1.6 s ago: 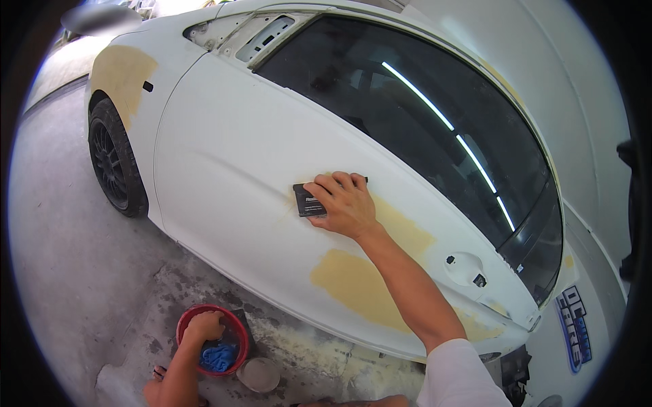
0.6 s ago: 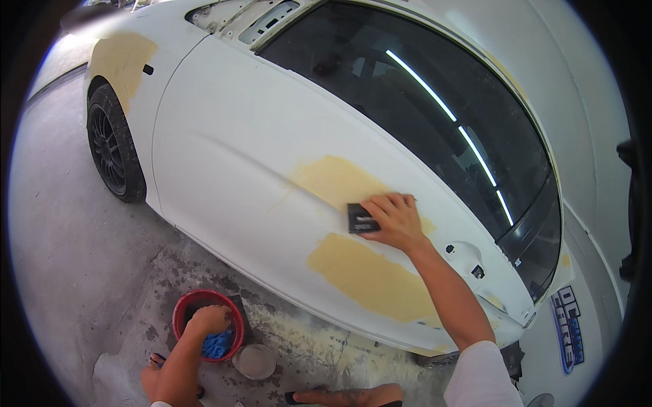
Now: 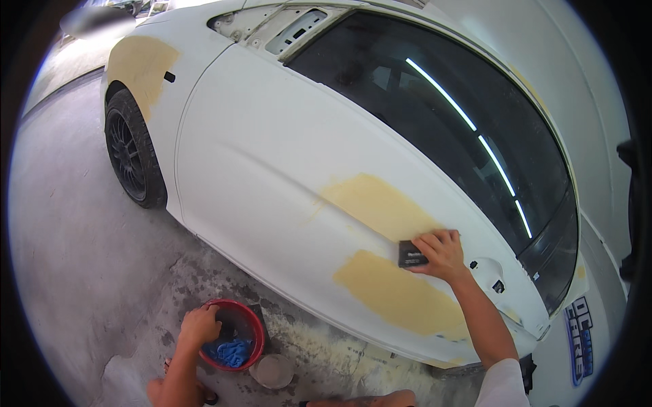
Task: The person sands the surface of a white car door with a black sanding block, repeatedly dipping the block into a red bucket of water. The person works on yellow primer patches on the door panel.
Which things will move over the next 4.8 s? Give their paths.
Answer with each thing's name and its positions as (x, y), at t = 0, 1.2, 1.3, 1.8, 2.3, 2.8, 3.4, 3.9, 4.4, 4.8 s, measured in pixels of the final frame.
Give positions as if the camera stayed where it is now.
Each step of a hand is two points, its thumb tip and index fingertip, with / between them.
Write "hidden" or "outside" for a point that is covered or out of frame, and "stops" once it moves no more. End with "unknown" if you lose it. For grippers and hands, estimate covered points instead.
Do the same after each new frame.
black sanding block: (426, 250) (416, 237) (446, 255) (429, 243) (412, 238) (381, 216) (367, 211) (392, 228) (398, 235) (356, 207)
left hand: (221, 325)/(218, 309) (244, 339)/(246, 324) (235, 335)/(236, 319) (234, 335)/(234, 320) (230, 338)/(228, 321) (229, 333)/(227, 316) (235, 338)/(235, 324) (246, 340)/(246, 325) (226, 333)/(225, 316) (244, 338)/(245, 321)
right hand: (395, 259)/(397, 231) (398, 255)/(402, 227) (410, 261)/(416, 233) (398, 256)/(405, 227) (383, 251)/(388, 222) (368, 239)/(373, 211) (365, 242)/(369, 212) (383, 251)/(386, 223) (383, 251)/(387, 225) (354, 235)/(359, 207)

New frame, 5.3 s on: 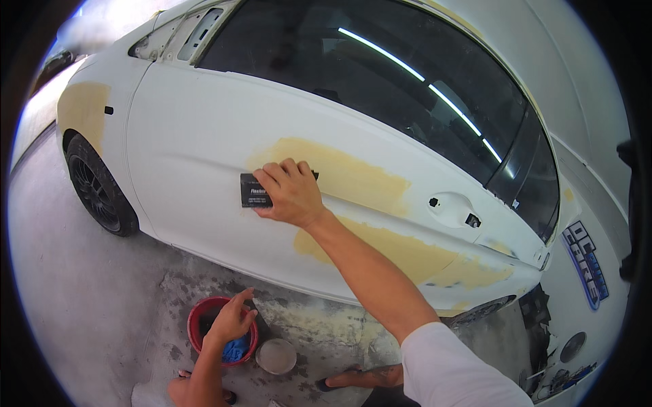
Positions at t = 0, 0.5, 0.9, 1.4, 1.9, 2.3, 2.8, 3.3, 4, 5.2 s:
black sanding block: (275, 189) (274, 299) (253, 292) (241, 292) (230, 330) (225, 336) (311, 232) (402, 198) (287, 155) (369, 196)
left hand: (252, 312)/(247, 289) (273, 306)/(268, 294) (251, 299)/(252, 288) (224, 293)/(247, 286) (225, 322)/(232, 327) (220, 341)/(221, 347) (244, 253)/(252, 263) (252, 189)/(268, 161) (240, 325)/(236, 311) (215, 324)/(206, 308)
right hand: (274, 219)/(271, 193) (275, 304)/(277, 298) (250, 308)/(259, 293) (237, 306)/(245, 293) (226, 329)/(235, 326) (222, 331)/(235, 328) (312, 252)/(308, 223) (395, 213)/(389, 195) (312, 186)/(305, 160) (366, 203)/(337, 194)

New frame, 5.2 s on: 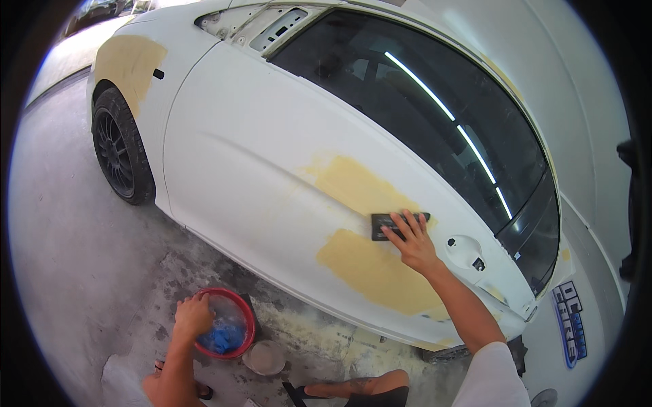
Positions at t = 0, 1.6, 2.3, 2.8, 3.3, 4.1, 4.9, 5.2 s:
black sanding block: (398, 226) (345, 191) (379, 208) (354, 189) (328, 182) (381, 219) (411, 233) (379, 212)
left hand: (217, 316)/(210, 298) (240, 328)/(237, 314) (210, 329)/(206, 314) (212, 317)/(208, 299) (226, 324)/(224, 309) (217, 327)/(213, 308) (220, 324)/(215, 309) (230, 329)/(226, 314)
right hand: (393, 231)/(371, 218) (374, 214)/(351, 204) (384, 221)/(364, 211) (365, 209)/(344, 194) (354, 213)/(325, 197) (381, 232)/(360, 219) (387, 233)/(381, 227) (372, 226)/(363, 217)

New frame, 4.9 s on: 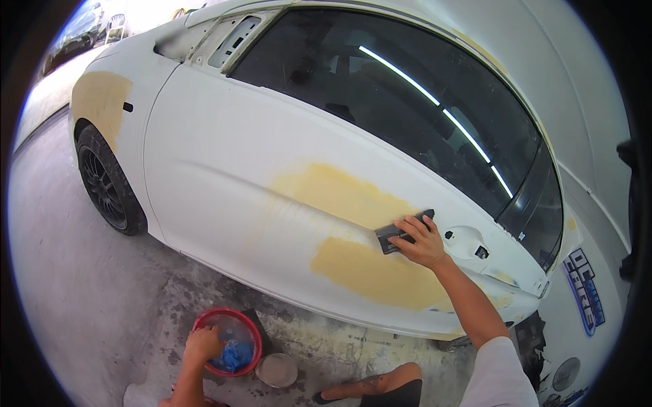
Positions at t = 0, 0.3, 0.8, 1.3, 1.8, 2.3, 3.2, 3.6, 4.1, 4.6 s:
black sanding block: (404, 231) (367, 214) (390, 227) (405, 230) (414, 231) (396, 230) (394, 234) (400, 233) (405, 243) (410, 238)
left hand: (226, 344)/(220, 329) (236, 348)/(231, 334) (235, 348)/(230, 333) (234, 351)/(230, 337) (232, 352)/(225, 336) (227, 350)/(220, 334) (218, 344)/(210, 327) (221, 345)/(214, 330) (214, 343)/(208, 327) (212, 342)/(207, 326)
right hand: (379, 235)/(372, 230) (362, 229)/(351, 222) (373, 235)/(364, 230) (383, 232)/(374, 229) (393, 236)/(384, 233) (374, 235)/(367, 229) (371, 231)/(361, 222) (381, 233)/(363, 232) (381, 249)/(369, 231) (388, 243)/(378, 225)

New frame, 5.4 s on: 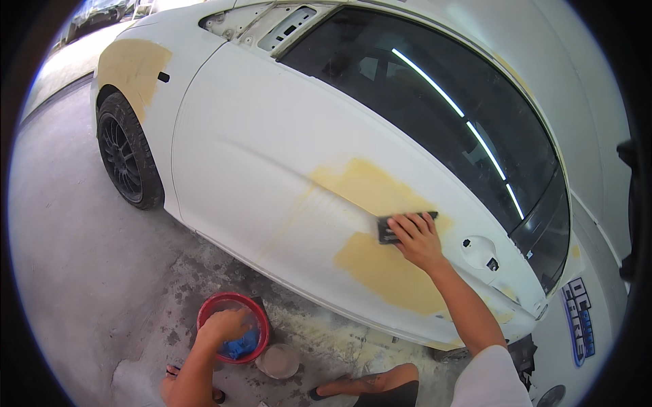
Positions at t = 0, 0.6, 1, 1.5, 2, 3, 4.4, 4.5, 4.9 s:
black sanding block: (405, 227) (421, 241) (425, 239) (427, 235) (420, 230) (410, 223) (406, 221) (368, 198) (417, 226)
left hand: (244, 328)/(242, 312) (220, 329)/(214, 312) (234, 327)/(230, 310) (228, 328)/(222, 312) (228, 323)/(224, 308) (232, 320)/(226, 304) (223, 325)/(215, 307) stops
right hand: (394, 236)/(386, 215) (404, 239)/(389, 232) (405, 238)/(393, 231) (405, 233)/(395, 224) (399, 229)/(387, 219) (396, 232)/(384, 220) (387, 230)/(375, 224) (367, 218)/(354, 213) (396, 232)/(383, 228)

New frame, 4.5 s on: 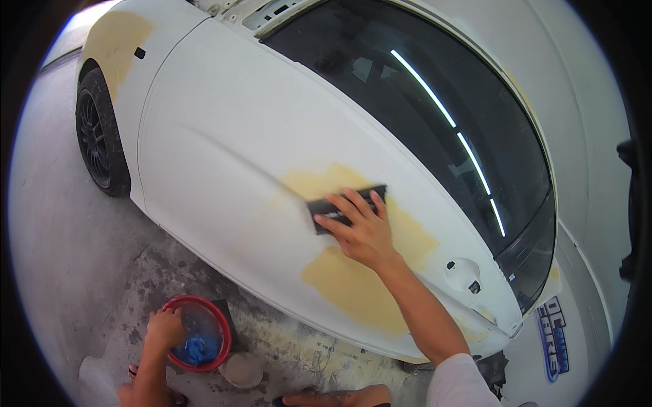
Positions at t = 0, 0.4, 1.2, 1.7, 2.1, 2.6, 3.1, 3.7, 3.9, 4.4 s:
black sanding block: (346, 209) (399, 244) (394, 247) (415, 251) (384, 239) (414, 260) (409, 254) (332, 203) (362, 227) (380, 238)
left hand: (186, 332)/(179, 312) (181, 335)/(175, 314) (187, 331)/(183, 314) (191, 332)/(188, 312) (180, 334)/(175, 315) (172, 331)/(167, 310) (191, 341)/(185, 319) (193, 340)/(187, 320) (207, 343)/(202, 321) (193, 340)/(188, 316)
right hand: (343, 231)/(328, 224) (375, 248)/(361, 243) (372, 252)/(359, 248) (389, 258)/(378, 253) (368, 257)/(356, 239) (388, 265)/(382, 245) (381, 259)/(369, 244) (333, 237)/(319, 216) (350, 248)/(337, 230) (355, 250)/(345, 232)

